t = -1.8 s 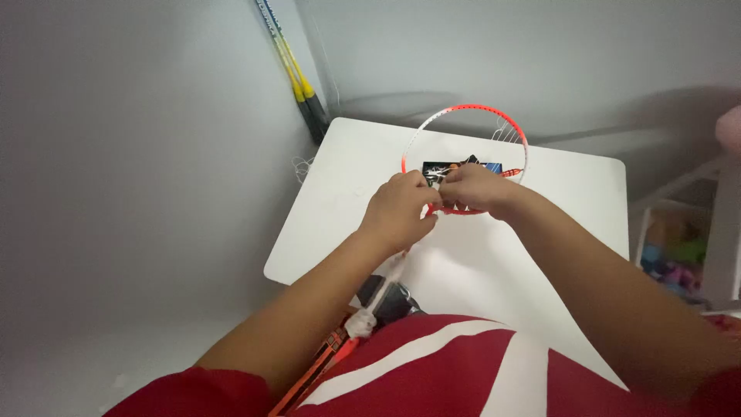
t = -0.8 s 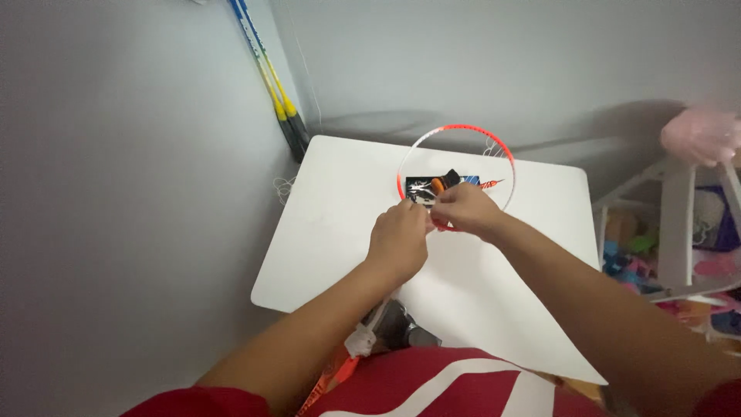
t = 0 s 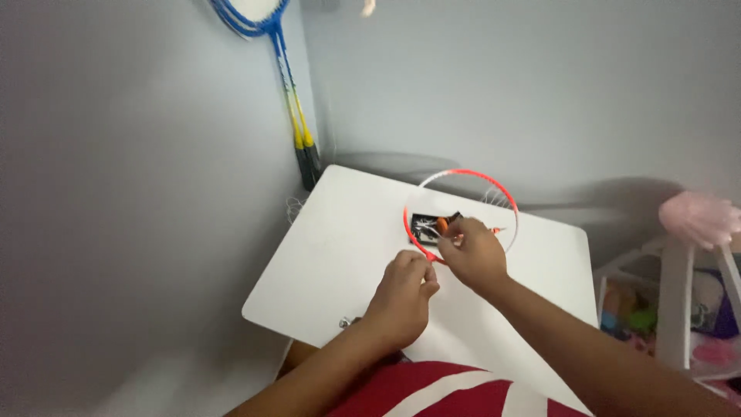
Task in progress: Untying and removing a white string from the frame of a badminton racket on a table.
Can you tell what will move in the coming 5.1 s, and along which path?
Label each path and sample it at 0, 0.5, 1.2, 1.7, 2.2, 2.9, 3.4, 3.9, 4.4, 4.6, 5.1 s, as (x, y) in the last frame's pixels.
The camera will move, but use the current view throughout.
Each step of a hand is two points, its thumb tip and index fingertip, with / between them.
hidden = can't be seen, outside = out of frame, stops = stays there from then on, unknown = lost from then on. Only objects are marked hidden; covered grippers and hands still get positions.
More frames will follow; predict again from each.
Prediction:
white racket string: (478, 215) (479, 215) (475, 207) (472, 202) (476, 207) (494, 214) (491, 213) (473, 209) stops
left hand: (432, 283)/(429, 279) (440, 286)/(432, 287) (451, 287)/(440, 262) (446, 303)/(434, 297) (423, 304)/(431, 302) (443, 297)/(442, 304) (448, 290)/(449, 283) (439, 306)/(430, 311) (437, 298)/(426, 307) (440, 297)/(427, 308) (442, 303)/(426, 315)
right hand: (444, 241)/(449, 235) (451, 276)/(452, 254) (445, 293)/(441, 306) (427, 351)/(412, 345) (439, 325)/(440, 331) (523, 209)/(509, 227) (616, 190)/(599, 201) (457, 253)/(444, 257) (496, 247)/(497, 251) (537, 228)/(527, 229) (509, 174)/(500, 184)

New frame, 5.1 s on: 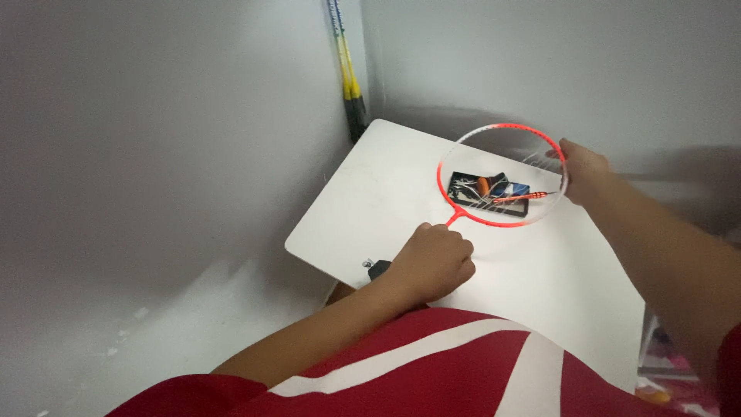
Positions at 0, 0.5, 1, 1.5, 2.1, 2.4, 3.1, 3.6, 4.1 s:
left hand: (466, 264)/(449, 274) (461, 250)/(464, 252) (467, 249)/(462, 251) (467, 250)/(458, 256) (464, 248)/(454, 257) (462, 249)/(452, 258) (466, 248)/(458, 255) (465, 260)/(458, 266) (464, 255)/(458, 261)
right hand: (562, 142)/(550, 153) (548, 131)/(553, 140) (551, 133)/(554, 139) (568, 140)/(567, 146) (594, 134)/(573, 140) (582, 154)/(570, 161) (608, 131)/(589, 146) (601, 129)/(606, 146) (595, 109)/(592, 137)

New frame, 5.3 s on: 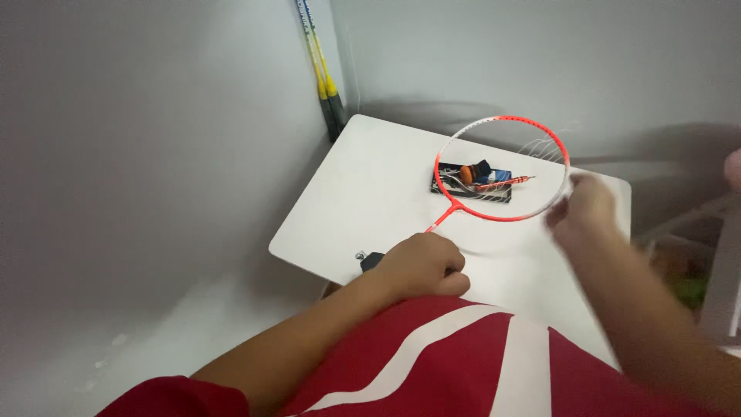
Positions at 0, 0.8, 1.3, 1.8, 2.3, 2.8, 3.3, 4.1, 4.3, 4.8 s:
orange and white badminton racket: (469, 195) (463, 192) (458, 193) (467, 195) (461, 198) (449, 189) (452, 187) (455, 187) (453, 194) (449, 202)
white racket string: (515, 170) (507, 168) (502, 167) (511, 173) (504, 175) (490, 166) (491, 160) (489, 166) (487, 172) (480, 177)
left hand: (456, 280)/(437, 280) (459, 261)/(456, 264) (463, 265)/(458, 266) (467, 186)/(457, 191) (469, 187)/(457, 193) (450, 191)/(442, 188) (446, 260)/(437, 263) (460, 237)/(458, 216) (450, 225)/(445, 213) (448, 205)/(438, 208)
right hand: (577, 178)/(569, 178) (452, 215)/(448, 228) (461, 220)/(467, 233) (455, 230)/(469, 248) (462, 231)/(470, 251) (441, 303)/(456, 305) (494, 284)/(507, 292) (473, 235)/(488, 245) (468, 256)/(476, 264) (451, 280)/(457, 294)

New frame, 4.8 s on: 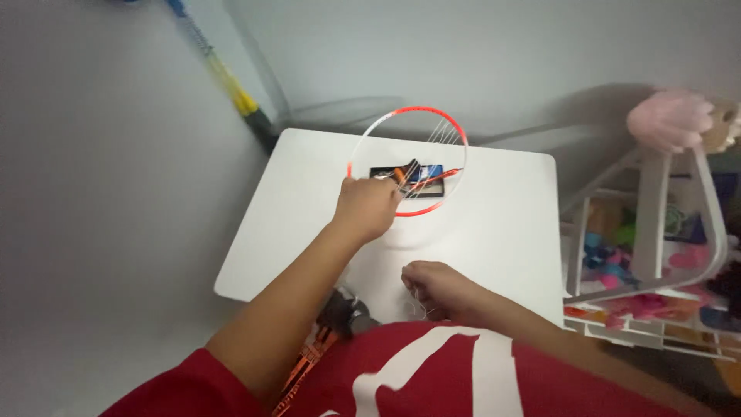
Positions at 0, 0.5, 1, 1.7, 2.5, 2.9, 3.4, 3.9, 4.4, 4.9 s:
orange and white badminton racket: (390, 195) (393, 186) (393, 186) (393, 186) (372, 189) (386, 190) stops
white racket string: (423, 162) (424, 162) (438, 149) (445, 155) (411, 158) (427, 161) (431, 156) (412, 163) stops
left hand: (396, 195)/(387, 200) (421, 144)/(416, 153) (414, 177)/(408, 179) (425, 233)/(422, 233) (354, 247)/(354, 253) (339, 242)/(342, 248) (328, 238)/(328, 250) (365, 284)/(358, 301) (364, 271)/(372, 286) (371, 225)/(369, 243)
right hand: (408, 272)/(415, 285) (413, 288)/(419, 302) (439, 329)/(452, 336) (510, 343)/(511, 342) (376, 226)/(376, 243) (384, 204)/(387, 217) (436, 284)/(427, 294) (382, 240)/(382, 262) (380, 233)/(387, 254) (371, 270)/(362, 287)

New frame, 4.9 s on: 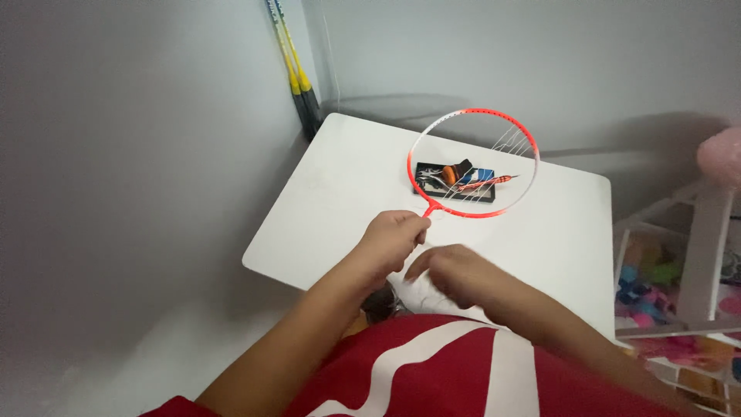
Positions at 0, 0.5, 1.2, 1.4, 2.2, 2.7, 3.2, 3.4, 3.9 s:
left hand: (428, 225)/(423, 242) (439, 235)/(426, 253) (439, 235)/(423, 253) (440, 239)/(427, 256) (419, 215)/(417, 236) (418, 214)/(416, 237) (417, 217)/(414, 239) (417, 215)/(413, 239) (440, 244)/(425, 260)
right hand: (427, 267)/(414, 284) (443, 203)/(446, 218) (562, 294)/(563, 300) (570, 285)/(586, 281) (449, 209)/(437, 219) (471, 261)/(474, 270) (570, 271)/(580, 270) (590, 268)/(598, 264) (476, 246)/(466, 246)

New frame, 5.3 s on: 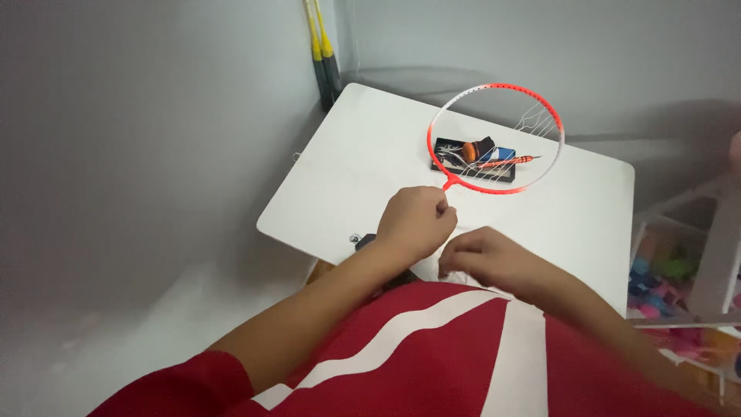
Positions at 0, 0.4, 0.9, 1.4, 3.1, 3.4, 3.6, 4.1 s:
left hand: (452, 213)/(442, 219) (449, 220)/(440, 223) (453, 201)/(442, 211) (457, 242)/(441, 241) (456, 244)/(440, 247) (444, 249)/(431, 249) (446, 250)/(433, 251) (455, 246)/(446, 240)
right hand: (447, 260)/(445, 275) (447, 199)/(446, 210) (452, 237)/(452, 253) (463, 238)/(452, 250) unknown

